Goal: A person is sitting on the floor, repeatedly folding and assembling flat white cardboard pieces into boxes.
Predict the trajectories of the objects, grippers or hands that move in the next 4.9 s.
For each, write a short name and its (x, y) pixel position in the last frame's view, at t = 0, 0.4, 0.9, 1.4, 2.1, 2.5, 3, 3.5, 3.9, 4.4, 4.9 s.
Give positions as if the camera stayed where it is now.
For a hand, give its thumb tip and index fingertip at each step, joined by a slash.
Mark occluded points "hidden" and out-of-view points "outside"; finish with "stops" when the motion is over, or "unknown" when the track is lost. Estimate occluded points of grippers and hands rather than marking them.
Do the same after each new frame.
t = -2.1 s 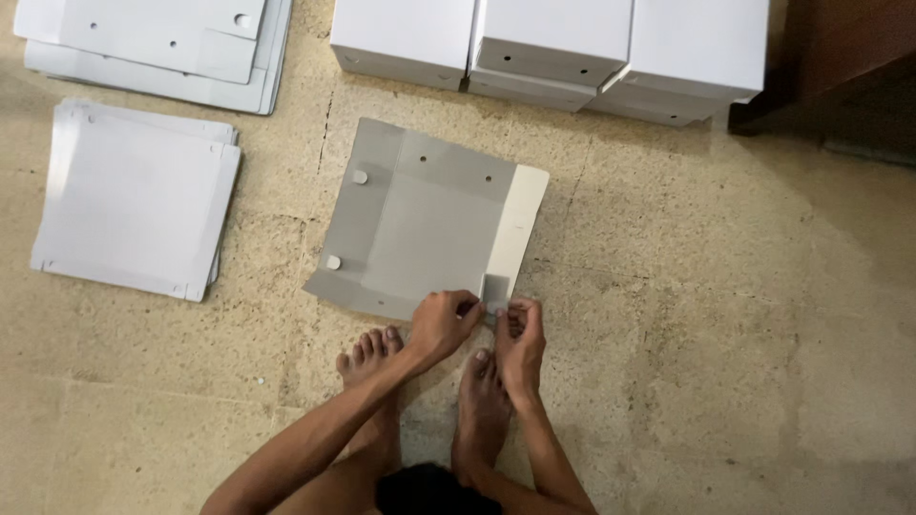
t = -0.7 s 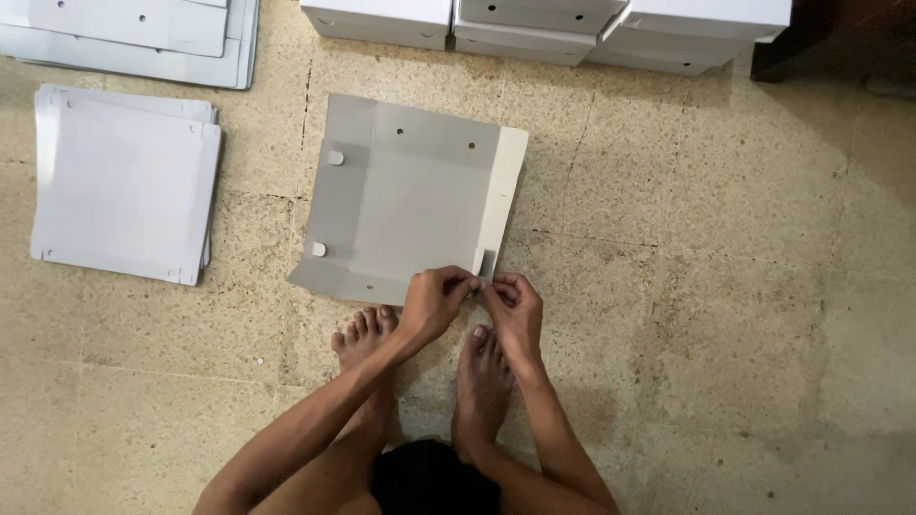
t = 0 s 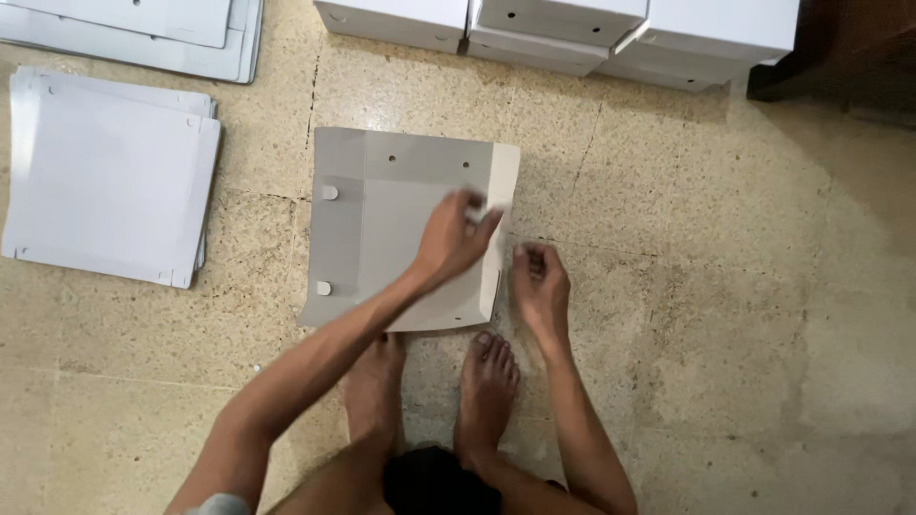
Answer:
grey and white cardboard box base: (409, 233) (410, 242) (398, 251) (398, 248) (396, 247) (394, 245) (393, 246) (452, 213) (469, 209) (450, 203) (414, 200)
left hand: (499, 210)/(484, 201) (486, 148)/(490, 141) (480, 219)/(483, 207) (483, 220)/(481, 212) (492, 228)/(489, 226) (486, 232)/(487, 219) (491, 236)/(491, 217) (494, 295)/(499, 296) (426, 298)/(437, 297) (391, 249)/(400, 233) (477, 295)/(470, 292)
right hand: (520, 247)/(519, 250) (510, 217)/(505, 228) (494, 213)/(494, 232) (490, 214)/(493, 230) (490, 218)/(487, 226) (496, 221)/(484, 221) (501, 223)/(487, 228) (531, 232)/(542, 222) (557, 230)/(582, 221) (546, 264)/(544, 274) (493, 260)/(496, 266)

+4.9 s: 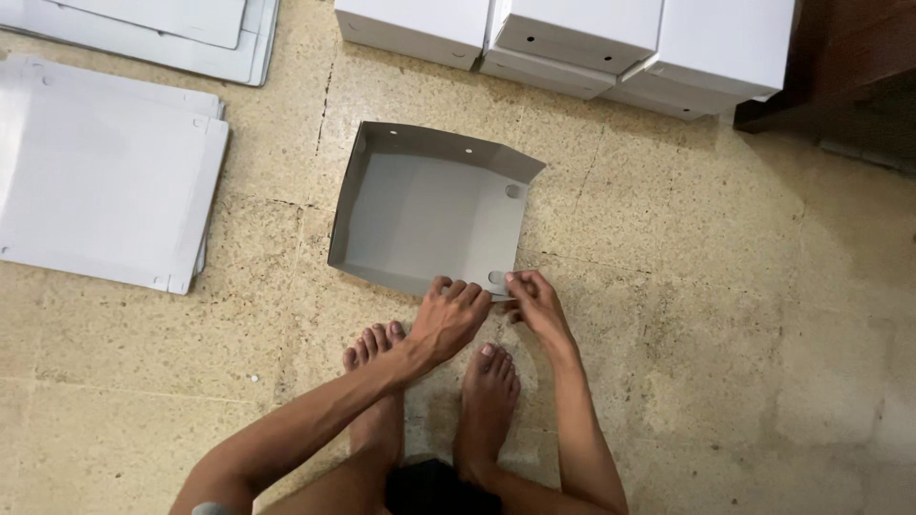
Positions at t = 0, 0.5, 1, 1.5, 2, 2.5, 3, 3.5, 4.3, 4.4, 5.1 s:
grey and white cardboard box base: (426, 215) (428, 215) (429, 204) (426, 202) (423, 206) (409, 220) (407, 228) (394, 243) (385, 260) (385, 261) (379, 251)
left hand: (486, 309)/(479, 306) (469, 284)/(464, 288) (472, 287)/(462, 285) (461, 282)/(462, 287) (468, 290)/(465, 289) (485, 246)/(483, 226) (508, 190)/(507, 197) (472, 160)/(477, 174) (469, 260)/(454, 238) (470, 277)/(451, 239) (458, 274)/(432, 289)
right hand: (504, 276)/(506, 281) (497, 281)/(493, 288) (469, 278)/(473, 289) (463, 284)/(473, 294) (463, 285)/(473, 298) (461, 298)/(463, 302) (477, 289)/(468, 298) (480, 291)/(478, 305) (481, 294)/(481, 301) (476, 295)/(480, 302) (460, 300)/(459, 307)

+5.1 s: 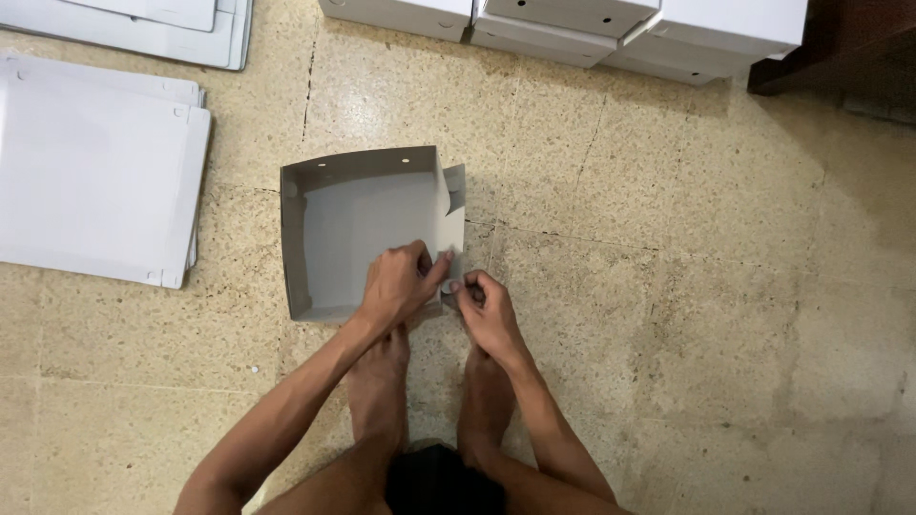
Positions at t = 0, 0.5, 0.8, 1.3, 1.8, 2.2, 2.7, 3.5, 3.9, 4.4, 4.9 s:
left hand: (450, 258)/(424, 274) (433, 278)/(434, 285) (436, 276)/(436, 280) (448, 279)/(442, 278) (440, 281)/(442, 283) (448, 280)/(451, 278) (434, 246)/(438, 245) (456, 193)/(456, 190) (451, 195)/(452, 196) (458, 204)/(454, 207) (464, 205)/(459, 200)
right hand: (453, 284)/(454, 291) (445, 282)/(448, 291) (444, 282)/(447, 290) (451, 282)/(447, 291) (453, 285)/(446, 280) (447, 291)/(455, 295) (453, 288)/(457, 302) (462, 195)/(464, 201) (460, 196)/(464, 215) stops

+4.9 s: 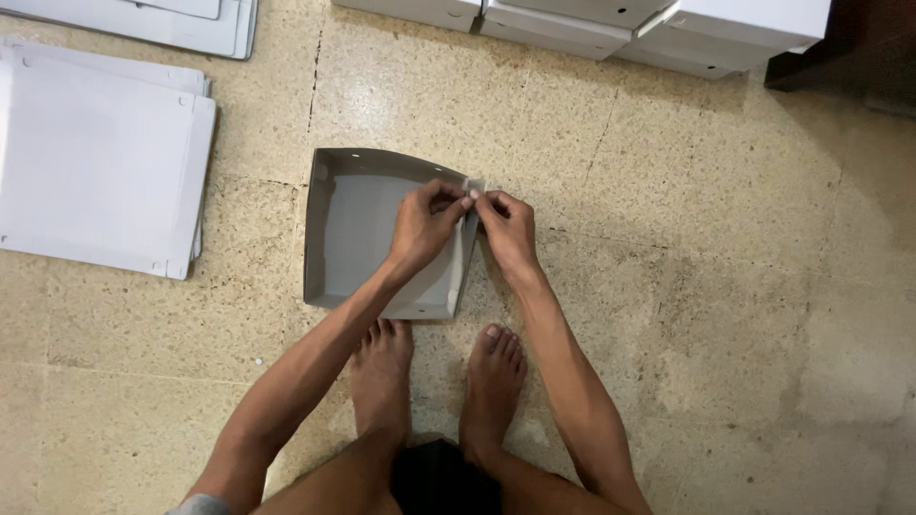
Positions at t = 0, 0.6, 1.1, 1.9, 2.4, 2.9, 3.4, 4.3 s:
grey and white cardboard box base: (386, 236) (389, 234) (378, 226) (408, 237) (429, 247) (444, 258) (459, 260) (461, 261)
left hand: (471, 199)/(466, 194) (472, 207)/(476, 180) (482, 240)/(468, 187) (352, 203)/(358, 169) (380, 186)/(379, 170) (414, 197)/(421, 177) (416, 203)/(427, 179) (419, 210)/(429, 191)
right hand: (471, 191)/(466, 203) (480, 193)/(474, 215) (478, 198)/(469, 208) (477, 182)/(487, 166) (488, 192)/(490, 182) (512, 218)/(520, 209) (523, 215)/(527, 203) (521, 224)/(527, 212)

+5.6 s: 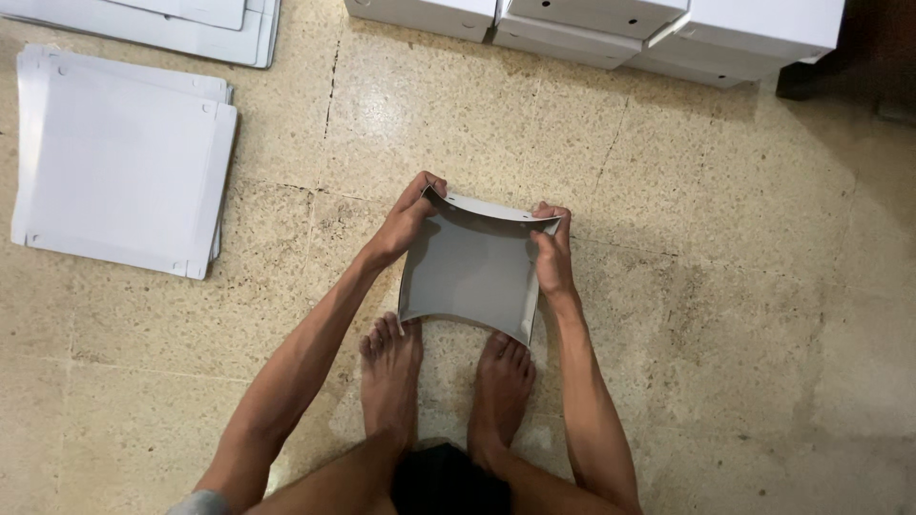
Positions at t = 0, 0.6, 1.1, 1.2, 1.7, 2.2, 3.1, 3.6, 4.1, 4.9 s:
grey and white cardboard box base: (474, 266) (474, 265) (478, 261) (478, 261) (483, 249) (488, 242) (487, 238) (484, 245) (473, 220) (437, 168)
left hand: (437, 215)/(446, 198) (437, 214)/(446, 198) (406, 269)/(401, 215) (417, 333)/(397, 252) (418, 305)/(414, 254) (406, 292)/(403, 298) (436, 172)/(460, 157) (433, 170)/(450, 164) (429, 145)/(425, 119) (236, 137)/(218, 110)
right hand: (532, 236)/(540, 219) (533, 234)/(541, 220) (562, 320)/(578, 253) (518, 361)/(560, 292) (508, 324)/(536, 293) (532, 298)/(538, 320) (560, 209)/(566, 173) (558, 208)/(550, 184) (541, 189)/(543, 153) (532, 142)/(543, 137)

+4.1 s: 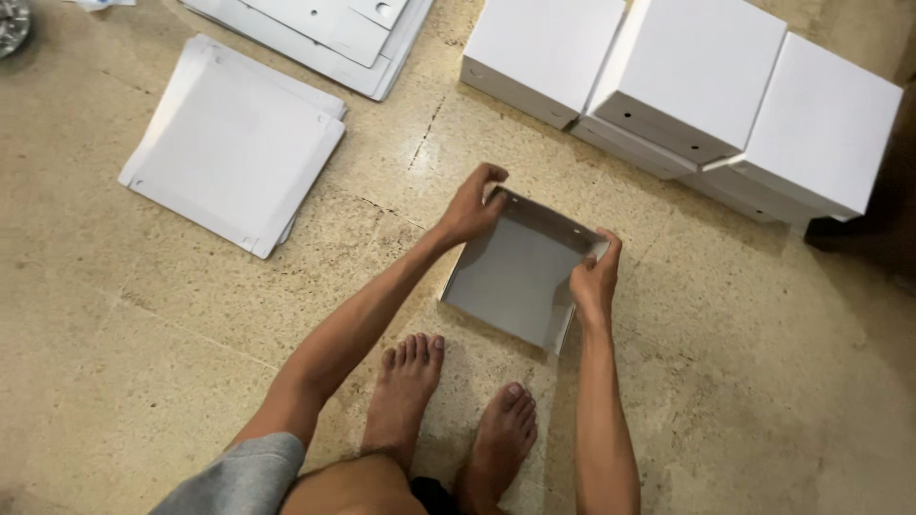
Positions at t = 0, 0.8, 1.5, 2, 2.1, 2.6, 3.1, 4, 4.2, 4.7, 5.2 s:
grey and white cardboard box base: (521, 270) (501, 218) stops
flat cardboard lid sheet: (235, 152) (235, 152) (235, 152) (235, 152) (235, 152) (233, 146) (243, 146) (64, 72) (67, 113) (389, 186) (537, 286)
left hand: (504, 196)/(506, 175) (342, 147)/(337, 122) (341, 141)/(331, 122) (336, 139)/(331, 121) (336, 138)/(330, 121) (335, 132)/(336, 118) (335, 130)/(336, 123) outside outside (140, 139)/(244, 137) (473, 254)/(492, 254)
right hand: (594, 259)/(601, 230) (596, 218)/(602, 216) (593, 280)/(599, 269) (591, 288)/(597, 276) (589, 290)/(595, 276) (587, 290)/(594, 278) (586, 297)/(594, 282) (577, 173)/(570, 153) (383, 144)/(382, 117) (461, 213)/(450, 199) (637, 336)/(624, 320)

